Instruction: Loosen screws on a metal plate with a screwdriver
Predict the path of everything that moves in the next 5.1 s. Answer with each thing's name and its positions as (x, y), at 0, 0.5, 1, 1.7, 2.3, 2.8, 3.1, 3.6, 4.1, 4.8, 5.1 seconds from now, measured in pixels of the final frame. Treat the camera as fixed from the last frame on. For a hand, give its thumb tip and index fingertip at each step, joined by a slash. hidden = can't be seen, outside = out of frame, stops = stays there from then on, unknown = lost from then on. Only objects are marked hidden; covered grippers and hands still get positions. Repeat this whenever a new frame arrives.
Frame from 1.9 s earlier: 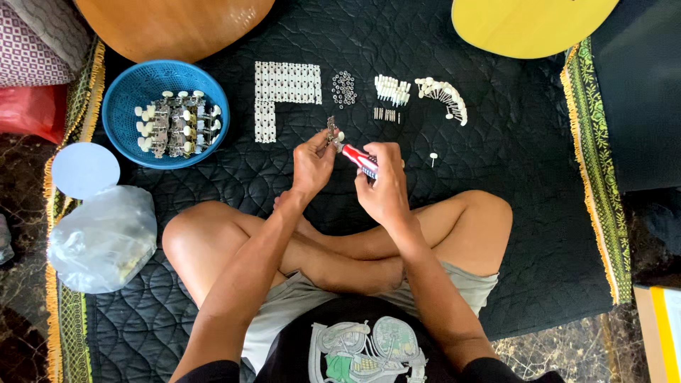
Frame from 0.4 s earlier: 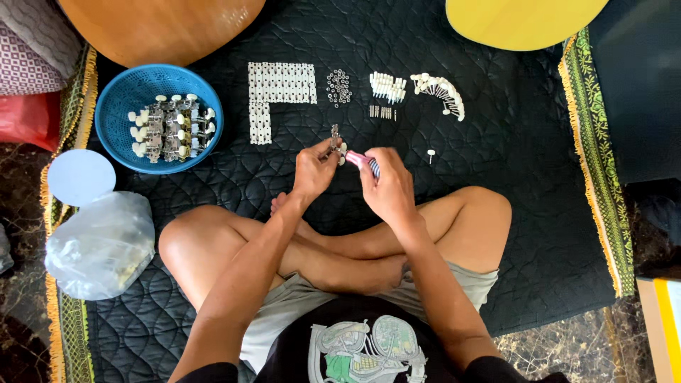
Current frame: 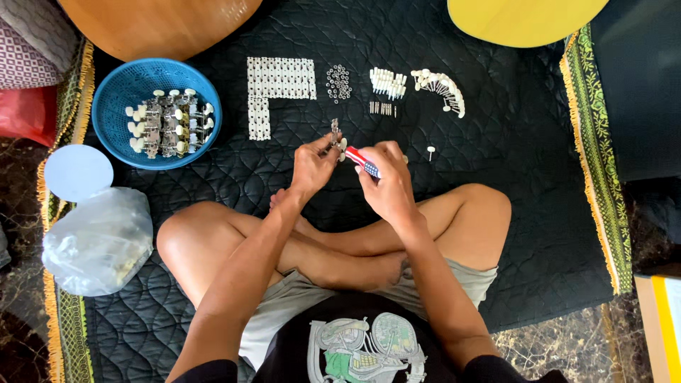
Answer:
flag-patterned screwdriver: (360, 160) (360, 156) (355, 155) (359, 154) (362, 153) (365, 162) (347, 188) (355, 191) stops
metal tuner plate: (336, 136) (336, 136) (331, 132) (333, 132) (333, 131) (318, 130) (325, 138) (330, 140) (328, 127) (325, 123) (341, 131)
white-knobbed tuning peg: (343, 144) (342, 143) (340, 139) (340, 139) (342, 136) (330, 129) (337, 136) (337, 132) (338, 128) (332, 131) (349, 138)
left hand: (337, 148)/(339, 133) (337, 147)/(339, 133) (334, 145)/(335, 128) (335, 143)/(337, 129) (337, 138)/(339, 127) (316, 126)/(324, 125) (325, 131)/(331, 130) (328, 139)/(335, 140) (332, 129)/(333, 124) (328, 127)/(336, 124) (341, 134)/(350, 127)
right hand: (358, 167)/(360, 153) (354, 161)/(368, 142) (361, 156)/(366, 153) (352, 162)/(357, 146) (363, 163)/(364, 147) (367, 171)/(370, 161) (352, 175)/(354, 172) (334, 144)/(331, 137) (350, 102)/(348, 99) (333, 123)/(332, 127) (365, 120)/(362, 118)

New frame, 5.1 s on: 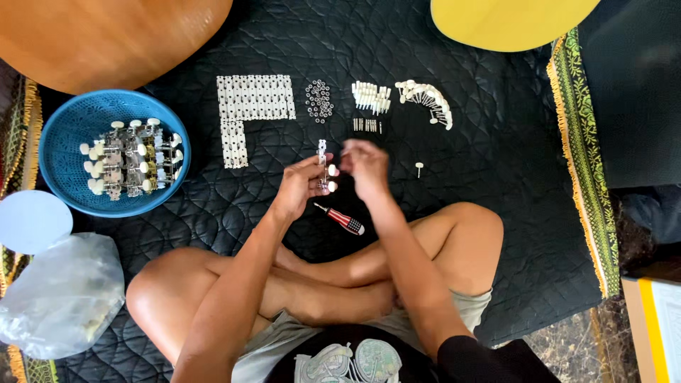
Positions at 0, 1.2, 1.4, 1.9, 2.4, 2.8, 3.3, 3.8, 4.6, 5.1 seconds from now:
flag-patterned screwdriver: (342, 219) (342, 219) (342, 219) (342, 219) (342, 219) (342, 219) (342, 219) (342, 219) (349, 200) (345, 204)
metal tuner plate: (322, 163) (323, 161) (323, 161) (323, 162) (327, 160) (329, 161) (328, 169) (324, 168) (310, 155) (317, 160)
white-knobbed tuning peg: (332, 170) (332, 166) (331, 166) (332, 166) (336, 165) (341, 165) (393, 157) (428, 166) (426, 183) (426, 183)
left hand: (323, 167)/(332, 157) (325, 165)/(330, 156) (324, 165)/(329, 156) (324, 166)/(330, 157) (329, 174)/(333, 157) (332, 172)/(335, 157) (332, 182)/(334, 167) (326, 180)/(330, 165) (324, 181)/(318, 153) (325, 180)/(324, 155)
right hand: (348, 146)/(345, 143) (382, 127)/(383, 119) (382, 127)/(383, 119) (382, 127)/(383, 118) (386, 127)/(387, 121) (340, 168)/(337, 163) (398, 158)/(392, 152) (432, 161)/(426, 156) (355, 211)/(353, 207) (344, 211)/(344, 201)

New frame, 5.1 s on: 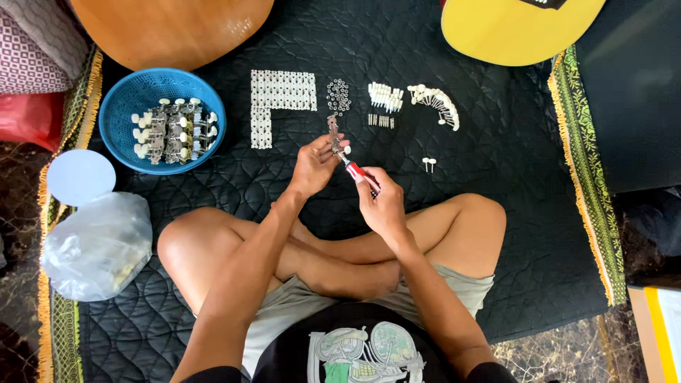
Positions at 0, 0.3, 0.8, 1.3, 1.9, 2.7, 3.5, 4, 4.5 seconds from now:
right hand: (357, 178)/(358, 170) (357, 178)/(357, 172) (365, 175)/(350, 179) (346, 180)/(347, 166) (362, 165)/(367, 159) (359, 167)/(366, 165) (358, 177)/(358, 162) (358, 165)/(370, 153) (360, 168)/(363, 160)

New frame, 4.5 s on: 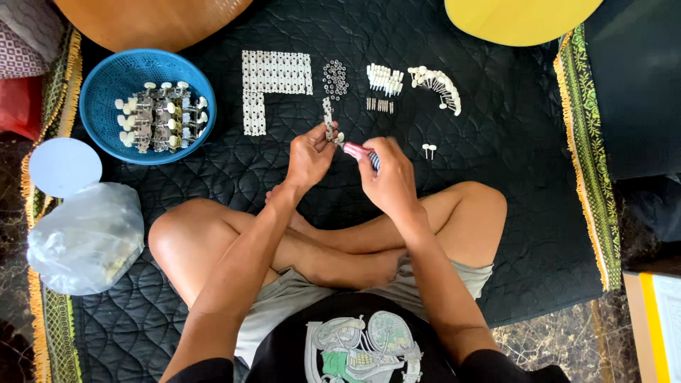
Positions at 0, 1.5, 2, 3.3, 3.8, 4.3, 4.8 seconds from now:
flag-patterned screwdriver: (359, 153) (357, 150) (364, 155) (370, 170) (351, 197) stops
metal tuner plate: (328, 119) (330, 120) (335, 124) (322, 116) (335, 125) (343, 134) (323, 116)
white-knobbed tuning peg: (339, 137) (339, 138) (346, 144) (341, 136) (353, 148) (346, 140) (339, 133)
left hand: (335, 142)/(332, 119) (336, 142)/(335, 120) (342, 148)/(344, 127) (337, 141)/(334, 123) (349, 152)/(347, 134) (346, 166)/(352, 151) (335, 136)/(333, 124)
right hand: (360, 156)/(364, 147) (352, 151)/(366, 139) (363, 161)/(366, 149) (377, 172)/(377, 166) (358, 147)/(351, 141) (350, 156)/(346, 153) (348, 98)/(344, 97)

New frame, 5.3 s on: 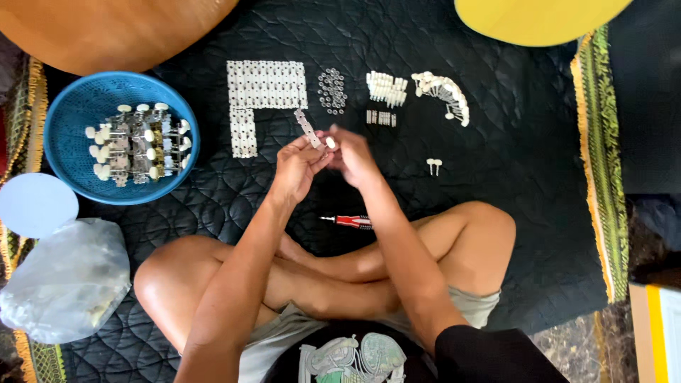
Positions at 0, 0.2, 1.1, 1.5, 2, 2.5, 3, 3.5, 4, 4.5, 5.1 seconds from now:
metal tuner plate: (308, 129) (319, 140) (328, 144) (333, 143) (336, 148) (346, 162) (361, 196) (348, 199) (345, 181) (342, 158) (284, 147)
white-knobbed tuning peg: (330, 143) (339, 158) (347, 166) (349, 166) (350, 168) (352, 177) (353, 185) (355, 192) (447, 160) (444, 160) (442, 168)
left hand: (324, 147)/(323, 134) (335, 160)/(334, 145) (341, 166)/(342, 151) (345, 167)/(345, 152) (339, 158)/(345, 154) (346, 175)/(357, 171) (344, 183)/(346, 180) (346, 211)/(355, 195) (366, 188)/(362, 181) (339, 175)/(344, 164) (288, 169)/(295, 151)
right hand: (329, 124)/(320, 133) (332, 147)/(333, 150) (402, 113)/(405, 115) (393, 112)/(397, 109) (378, 144)/(371, 150) (351, 181)/(350, 180) (368, 182)/(364, 183) (359, 185)/(353, 187) (449, 154)/(447, 149) (448, 152)/(448, 150) (294, 160)/(292, 162)

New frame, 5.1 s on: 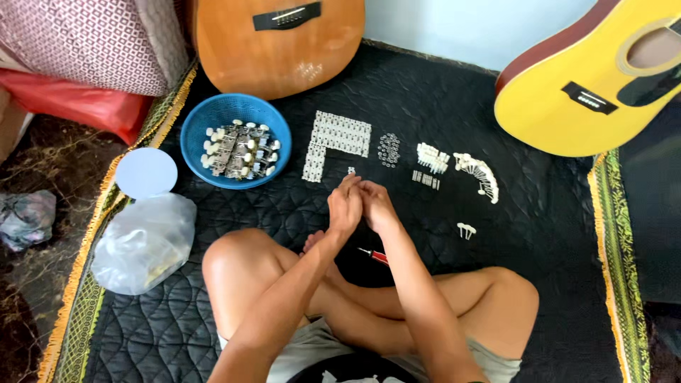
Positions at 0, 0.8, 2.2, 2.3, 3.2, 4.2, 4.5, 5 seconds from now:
flag-patterned screwdriver: (376, 255) (376, 255) (376, 255) (376, 255) (376, 255) (376, 255) (374, 253) (370, 238)
metal tuner plate: (351, 173) (324, 173) hidden hidden hidden hidden hidden hidden
three-peg tuner assembly: (262, 156) (262, 156) (252, 150) (249, 136) (403, 223) (422, 231) (428, 232) (411, 221)
left hand: (353, 189)/(360, 178) (379, 186)/(389, 181) (313, 127)/(323, 116) (303, 128)/(304, 114) (407, 225)/(411, 210) (441, 248)/(451, 218) (451, 250)/(459, 220) (430, 230)/(436, 201)
right hand: (354, 188)/(351, 189) (323, 168)/(322, 170) (240, 150)/(238, 141) (261, 143)/(257, 136) (436, 249)/(427, 253) (459, 251)/(460, 243) (399, 278)/(407, 272) (396, 262)/(397, 249)

